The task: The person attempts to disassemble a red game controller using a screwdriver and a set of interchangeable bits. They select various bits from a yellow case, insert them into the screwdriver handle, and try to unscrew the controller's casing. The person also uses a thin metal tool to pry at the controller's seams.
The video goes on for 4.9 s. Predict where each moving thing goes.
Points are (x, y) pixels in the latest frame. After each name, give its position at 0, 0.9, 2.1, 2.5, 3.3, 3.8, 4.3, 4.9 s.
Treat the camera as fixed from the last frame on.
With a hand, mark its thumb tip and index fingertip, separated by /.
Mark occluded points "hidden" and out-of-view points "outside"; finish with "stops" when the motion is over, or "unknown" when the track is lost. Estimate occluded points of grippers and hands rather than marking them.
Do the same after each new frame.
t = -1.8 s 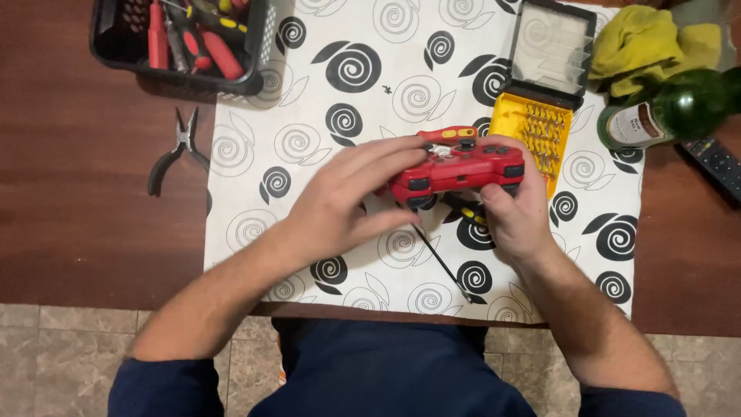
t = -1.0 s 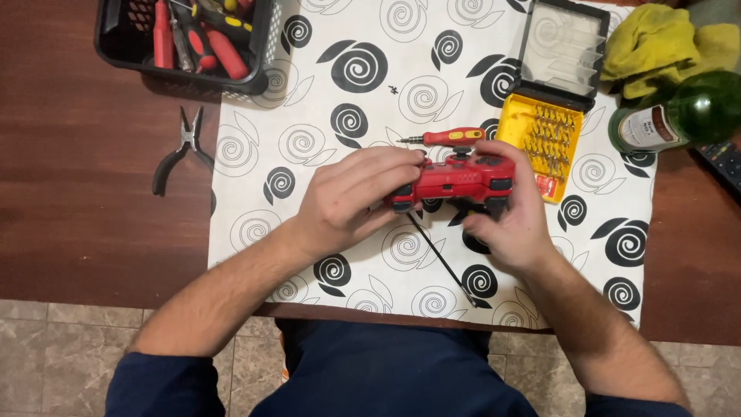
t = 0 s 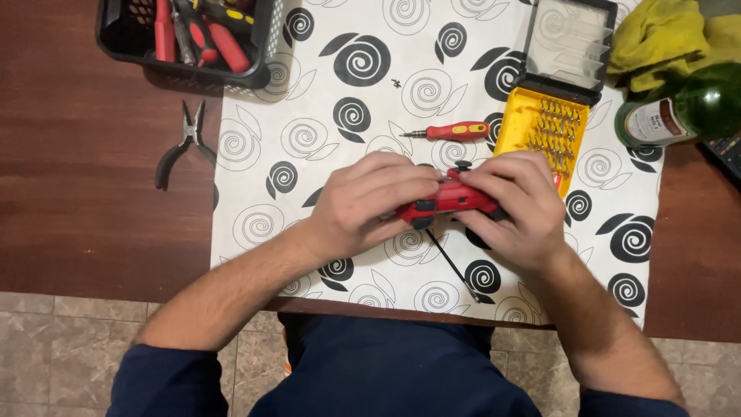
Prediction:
red game controller: (449, 199) (460, 205) (467, 187) (463, 197) (428, 168) (429, 176) (435, 196) (445, 217)
left hand: (437, 220)/(443, 187) (444, 237)/(463, 207) (446, 227)/(435, 173) (440, 206)/(441, 171) (437, 217)/(438, 213) (441, 222)/(445, 224) (431, 211)/(429, 167) (443, 227)/(433, 205)
right hand: (449, 199)/(462, 176) (448, 216)/(459, 201) (473, 184)/(501, 170) (462, 221)/(504, 175) (447, 217)/(468, 188) (451, 236)/(455, 232) (468, 207)/(491, 185) (438, 232)/(451, 203)

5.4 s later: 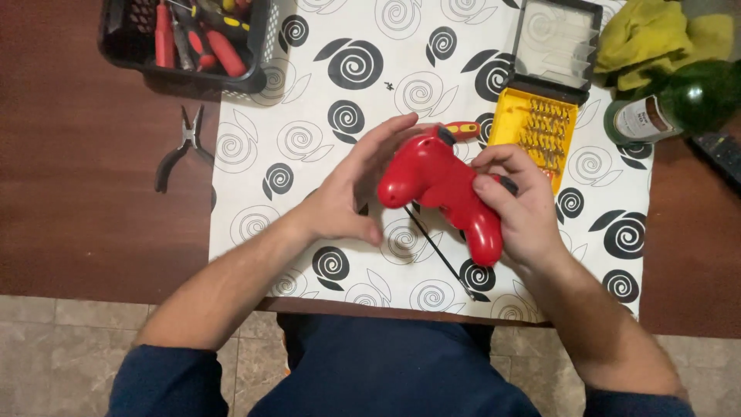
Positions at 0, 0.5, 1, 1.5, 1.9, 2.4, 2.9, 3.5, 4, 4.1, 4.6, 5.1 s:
red game controller: (446, 189) (424, 188) (422, 188) (426, 189) (423, 191) (424, 194) (371, 179) (365, 198) (367, 197) (360, 195) stops
black and yellow screwdriver: hidden hidden hidden hidden hidden hidden hidden (466, 199) (462, 187) (465, 187) (451, 121) (453, 109)
thin black metal rod: (439, 253) (439, 253) (439, 253) (439, 253) (439, 253) (439, 253) (439, 253) (432, 215) (466, 222) stops
left hand: (382, 248)/(417, 111) (413, 211)/(408, 121) (410, 210)/(404, 122) (415, 210)/(410, 129) (416, 197)/(419, 130) (410, 197)/(418, 137) (353, 167)/(359, 113) (385, 180)/(391, 126) (363, 176)/(381, 139) (357, 175)/(377, 138) (348, 172)/(379, 144) (351, 169)/(370, 136)
right hand: (476, 180)/(478, 164) (451, 225)/(457, 169) (450, 234)/(455, 173) (455, 224)/(455, 171) (457, 222)/(456, 169) (456, 224)/(457, 173) (456, 209)/(445, 178) (448, 233)/(458, 230) (468, 203)/(473, 182) (470, 204)/(479, 181) (454, 133)/(460, 113) (406, 172)/(402, 150)

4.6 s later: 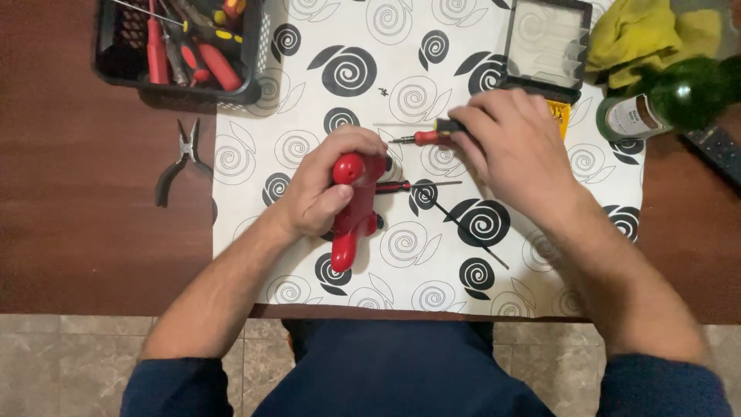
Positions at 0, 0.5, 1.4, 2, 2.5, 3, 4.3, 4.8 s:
red game controller: (355, 206) (357, 201) (356, 210) (353, 211) (355, 208) (354, 209) (364, 204) (364, 193)
thin red and black screwdriver: (405, 185) (405, 185) (466, 172) (427, 181) (421, 178) (392, 167) (466, 184) (446, 208)
left hand: (349, 185)/(377, 154) (351, 181)/(368, 147) (358, 177)/(392, 151) (355, 179)/(394, 158) (360, 174)/(393, 152) (366, 169)/(393, 151) (374, 165)/(394, 152) (358, 137)/(376, 130)
right hand: (450, 138)/(454, 118) (404, 177)/(399, 155) (477, 183)/(477, 161) (453, 221)/(439, 174) (419, 200)/(437, 171) (421, 181)/(398, 167) (472, 182)/(476, 181) (437, 153)/(435, 133)

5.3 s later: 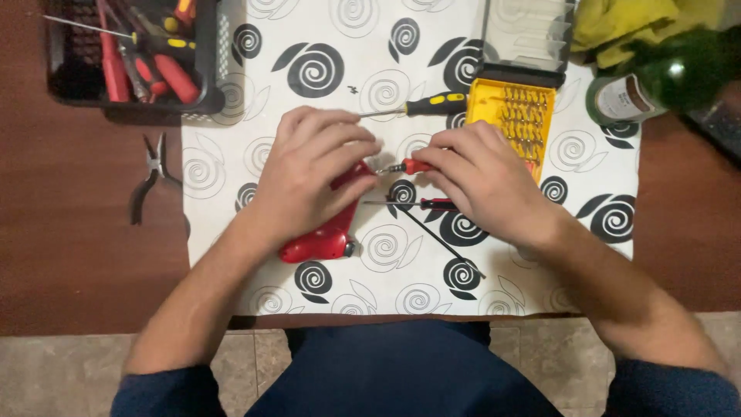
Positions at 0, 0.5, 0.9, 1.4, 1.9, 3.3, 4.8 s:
red and yellow screwdriver handle: (426, 166) (494, 219) (492, 230) (489, 228) (495, 225) (509, 217) (509, 217)
small metal screwdriver bit: (380, 171) (479, 211) hidden hidden hidden hidden hidden
left hand: (379, 181)/(381, 152) (481, 221)/(480, 208) (495, 168)/(471, 185) (515, 172)/(493, 173) (511, 169)/(501, 168) (493, 166)/(493, 160) (488, 138)/(482, 136)
right hand: (424, 169)/(417, 152) (485, 223)/(485, 207) (494, 232)/(490, 223) (492, 234)/(484, 220) (492, 243)/(486, 221) (538, 195)/(556, 162) (523, 190)/(546, 133)

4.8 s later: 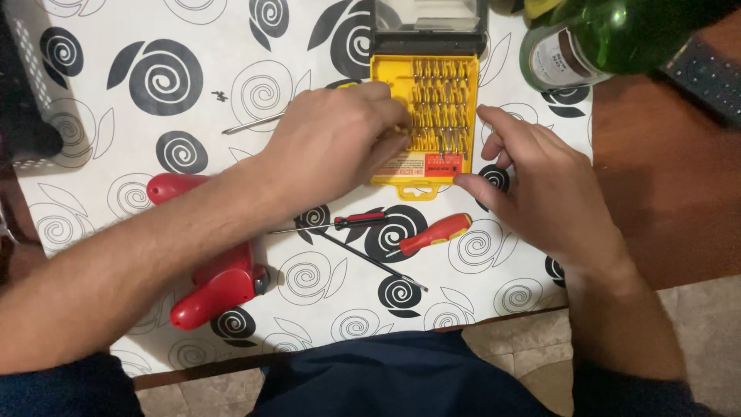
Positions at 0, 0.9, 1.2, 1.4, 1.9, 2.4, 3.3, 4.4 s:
small metal screwdriver bit: hidden hidden hidden (477, 145) (491, 198) (490, 202) (486, 198) (369, 241)
left hand: (406, 134)/(402, 130) (436, 98)/(426, 106) (438, 87)/(425, 90) (459, 136)/(457, 136) (482, 217)/(491, 196) (488, 214)/(492, 195) (480, 208)/(484, 196) (360, 250)/(362, 239)
right hand: (462, 187)/(479, 115) (462, 184)/(480, 116) (462, 185)/(479, 115) (467, 173)/(488, 130) (501, 190)/(495, 187) (491, 195)/(499, 184) (485, 202)/(529, 186) (423, 249)/(416, 223)

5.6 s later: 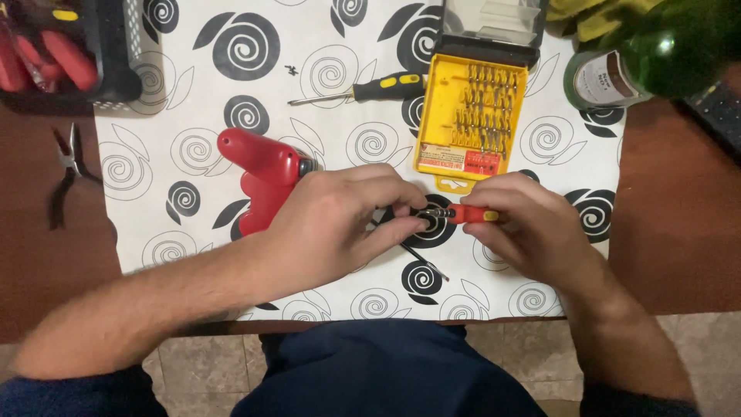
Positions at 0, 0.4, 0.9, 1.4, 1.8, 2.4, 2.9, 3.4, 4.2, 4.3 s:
red game controller: (266, 183) (266, 183) (266, 183) (269, 200) (277, 198) (278, 217) (276, 218) stops
red and yellow screwdriver handle: (477, 214) (470, 215) (465, 219) (471, 204) (429, 177) (319, 174) (276, 183) (213, 174) (220, 166) (221, 161)
small metal screwdriver bit: (426, 213) (430, 217) (444, 223) (416, 189) (360, 176) (265, 164) (251, 164) (228, 165) hidden hidden
left hand: (424, 231)/(424, 206) (432, 229)/(426, 219) (445, 229)/(439, 220) (262, 189)/(244, 151) (287, 171)/(286, 126) (292, 190)/(287, 140) (291, 189)/(286, 140) (288, 184)/(289, 159) (291, 183)/(294, 144) (290, 185)/(294, 144)
right hand: (469, 233)/(472, 202) (468, 226)/(458, 203) (466, 224)/(453, 204) (461, 218)/(466, 192) (427, 189)/(435, 152) (337, 183)/(344, 144) (316, 200)/(295, 162) (276, 176)/(247, 162) (234, 170)/(216, 131) (237, 178)/(221, 140)

